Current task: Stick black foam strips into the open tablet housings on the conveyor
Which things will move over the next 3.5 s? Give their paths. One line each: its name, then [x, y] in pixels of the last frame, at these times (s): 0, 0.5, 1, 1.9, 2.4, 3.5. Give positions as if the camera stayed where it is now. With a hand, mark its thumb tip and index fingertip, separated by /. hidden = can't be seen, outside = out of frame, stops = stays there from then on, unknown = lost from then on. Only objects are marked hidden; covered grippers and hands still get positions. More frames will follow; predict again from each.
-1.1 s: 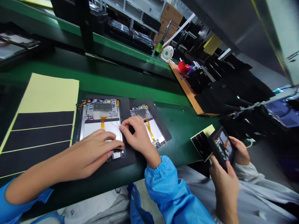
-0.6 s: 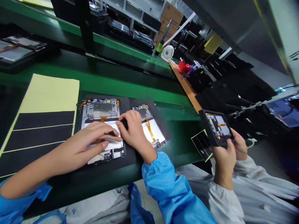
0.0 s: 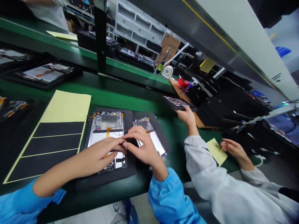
small black foam strip: hidden hidden hidden [124, 159] [125, 148] [124, 139]
left hand: [116, 152]/[126, 147] [116, 149]/[128, 134] [118, 143]/[123, 150] [122, 134]/[120, 142] [121, 132]/[121, 140] [121, 132]/[123, 138]
right hand: [123, 142]/[121, 140] [132, 145]/[130, 148] [126, 175]/[126, 160] [125, 179]/[124, 162] [127, 148]/[126, 147] [125, 139]/[125, 136]

